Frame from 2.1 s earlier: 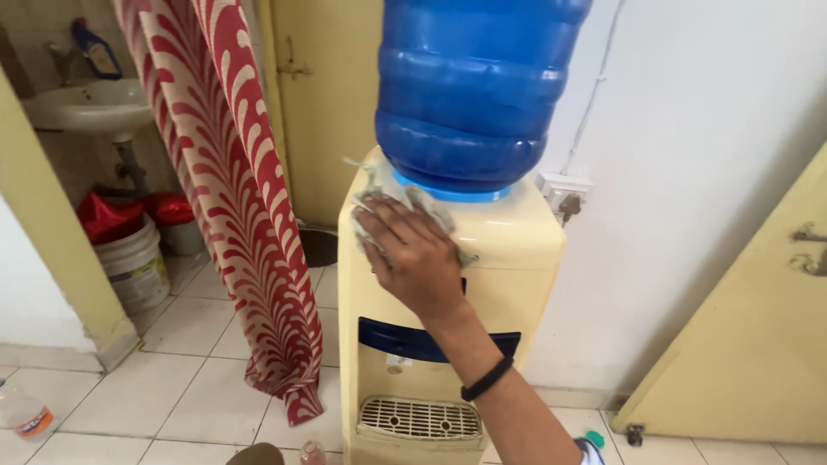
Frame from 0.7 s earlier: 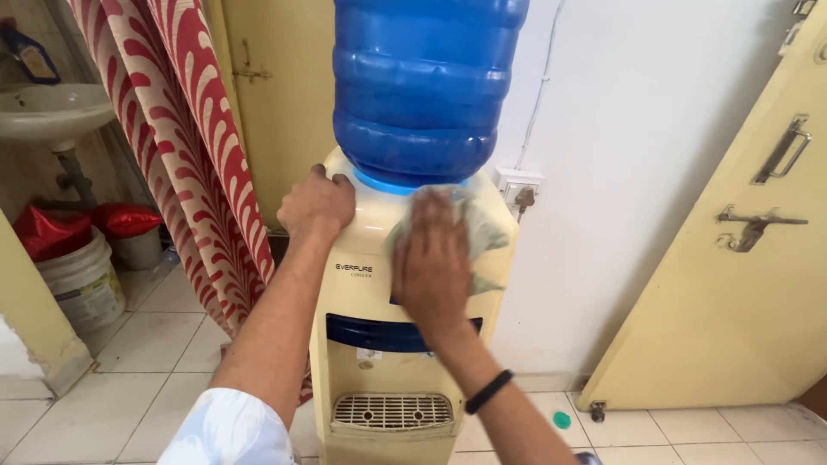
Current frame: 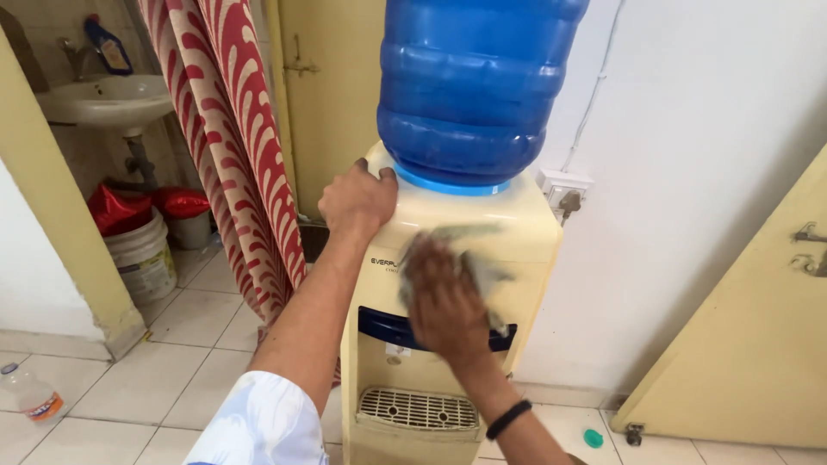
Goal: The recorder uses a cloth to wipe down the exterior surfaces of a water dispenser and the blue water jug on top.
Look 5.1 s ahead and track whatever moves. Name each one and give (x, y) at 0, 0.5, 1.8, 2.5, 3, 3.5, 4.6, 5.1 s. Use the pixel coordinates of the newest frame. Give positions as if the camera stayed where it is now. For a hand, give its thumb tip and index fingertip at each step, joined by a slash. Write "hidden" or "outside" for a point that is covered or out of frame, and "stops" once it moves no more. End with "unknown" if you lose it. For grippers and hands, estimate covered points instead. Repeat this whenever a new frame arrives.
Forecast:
pale green cleaning cloth: (455, 274) (429, 248) (449, 279) (521, 277) (532, 296) (519, 286) (410, 282) (401, 280)
right hand: (420, 282)/(435, 250) (394, 264)/(401, 220) (403, 288)/(418, 246) (475, 286)/(513, 248) (499, 298)/(543, 265) (487, 284)/(526, 249) (369, 299)/(378, 256) (363, 296)/(373, 252)

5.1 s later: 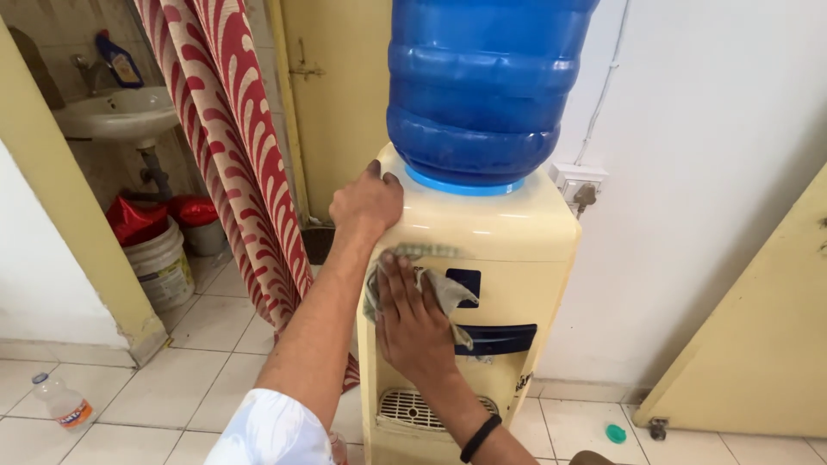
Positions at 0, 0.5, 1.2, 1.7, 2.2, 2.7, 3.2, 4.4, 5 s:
pale green cleaning cloth: (419, 287) (420, 292) (449, 257) (460, 273) (476, 287) (486, 294) (519, 288) (554, 274) (549, 261)
left hand: (386, 174)/(375, 165) (376, 179)/(377, 165) (372, 179)/(373, 166) (373, 183)/(373, 169) (382, 177)/(367, 189) (395, 182)/(368, 168) stops
right hand: (381, 305)/(390, 261) (385, 314)/(387, 269) (408, 279)/(418, 230) (416, 294)/(428, 249) (433, 305)/(449, 262) (443, 308)/(467, 265) (476, 297)/(508, 257) (516, 282)/(553, 244) (508, 262)/(546, 223)

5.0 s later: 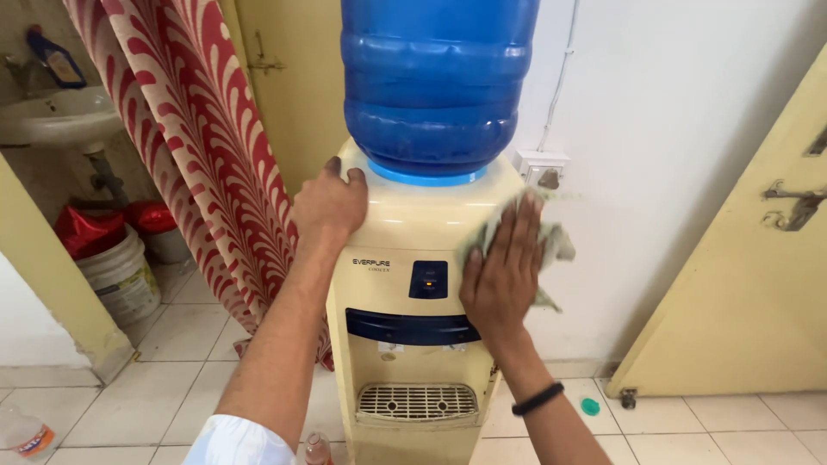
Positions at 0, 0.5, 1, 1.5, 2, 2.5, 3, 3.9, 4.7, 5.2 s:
pale green cleaning cloth: (519, 243) (475, 250) (439, 256) (395, 272) (358, 275) (350, 288) (403, 287) (422, 248) (462, 260) (480, 271)
left hand: (354, 170)/(335, 159) (353, 170)/(334, 157) (345, 168)/(336, 161) (340, 170)/(331, 156) (337, 171)/(329, 159) (345, 174)/(331, 164) (350, 171)/(343, 161) (338, 174)/(328, 163) (325, 177)/(341, 162) (322, 179)/(343, 165)
right hand: (478, 247)/(515, 205) (430, 265)/(457, 220) (398, 283)/(414, 236) (356, 296)/(365, 251) (312, 307)/(323, 258) (316, 322)/(319, 270) (360, 314)/(367, 266) (379, 270)/(397, 221) (415, 281)/(435, 234) (434, 292)/(455, 248)

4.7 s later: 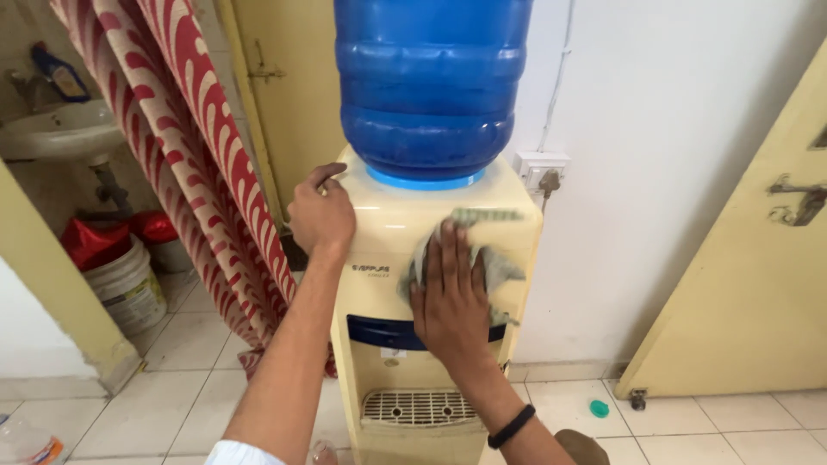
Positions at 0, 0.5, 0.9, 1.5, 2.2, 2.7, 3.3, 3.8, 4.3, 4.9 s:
pale green cleaning cloth: (463, 261) (480, 271) (497, 275) (523, 281) (527, 279) (526, 288) (504, 277) (466, 296) (428, 275) (392, 282)
right hand: (417, 282)/(435, 235) (436, 292)/(455, 249) (457, 286)/(484, 245) (487, 291)/(524, 254) (503, 288)/(545, 254) (516, 288)/(555, 257) (461, 290)/(497, 254) (422, 308)/(452, 268) (383, 295)/(410, 246) (353, 308)/(366, 264)

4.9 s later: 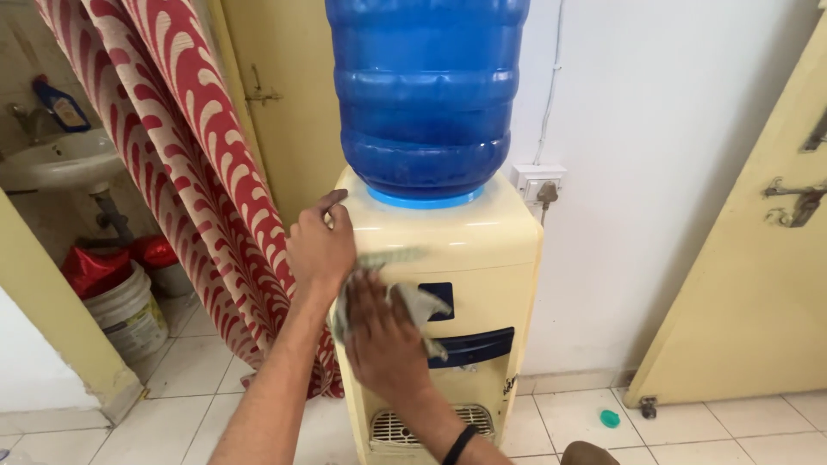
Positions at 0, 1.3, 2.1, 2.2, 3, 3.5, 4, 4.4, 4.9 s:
pale green cleaning cloth: (388, 300) (402, 307) (425, 255) (426, 267) (443, 315) (467, 301) (487, 243) (495, 243) (506, 277)
left hand: (334, 206)/(342, 190) (335, 210)/(338, 201) (340, 201)/(339, 208) (344, 201)/(337, 214) (358, 199)/(336, 192) stops
right hand: (350, 326)/(362, 283) (361, 336)/(371, 290) (376, 280)/(396, 227) (379, 285)/(398, 234) (407, 335)/(418, 291) (425, 317)/(448, 274) (443, 254)/(472, 204) (447, 264)/(478, 216) (461, 292)/(492, 249)

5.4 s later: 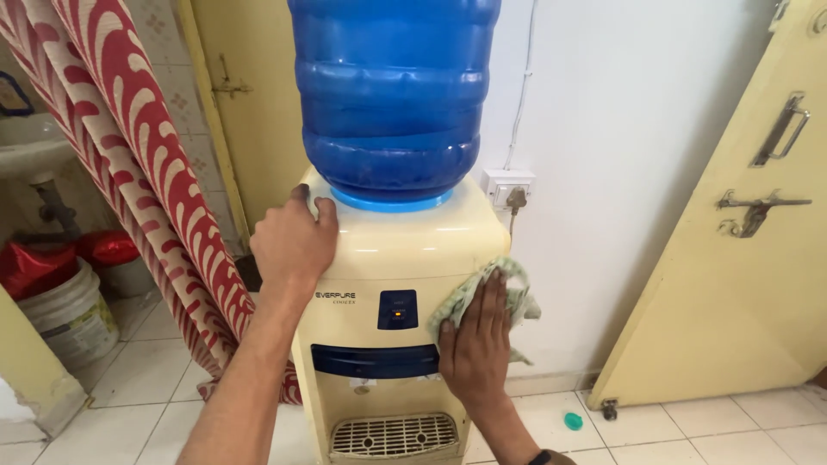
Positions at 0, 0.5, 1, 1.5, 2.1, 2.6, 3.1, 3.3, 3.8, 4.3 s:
pale green cleaning cloth: (488, 302) (492, 277) (487, 236) (413, 242) (346, 280) (331, 281) (377, 240) (407, 293) (419, 260) (451, 245)
left hand: (320, 199)/(304, 188) (319, 197)/(303, 185) (321, 197)/(304, 188) (320, 195)/(304, 185) (318, 201)/(301, 183) (326, 181)/(295, 182) (314, 195)/(297, 183) (310, 194)/(296, 180) stops
right hand: (450, 318)/(486, 280) (469, 293)/(508, 257) (445, 247)/(481, 198) (363, 268)/(387, 214) (295, 318)/(314, 266) (291, 315)/(297, 262) (324, 273)/(344, 218) (356, 317)/(381, 272) (372, 284)/(390, 234) (405, 257)/(446, 212)

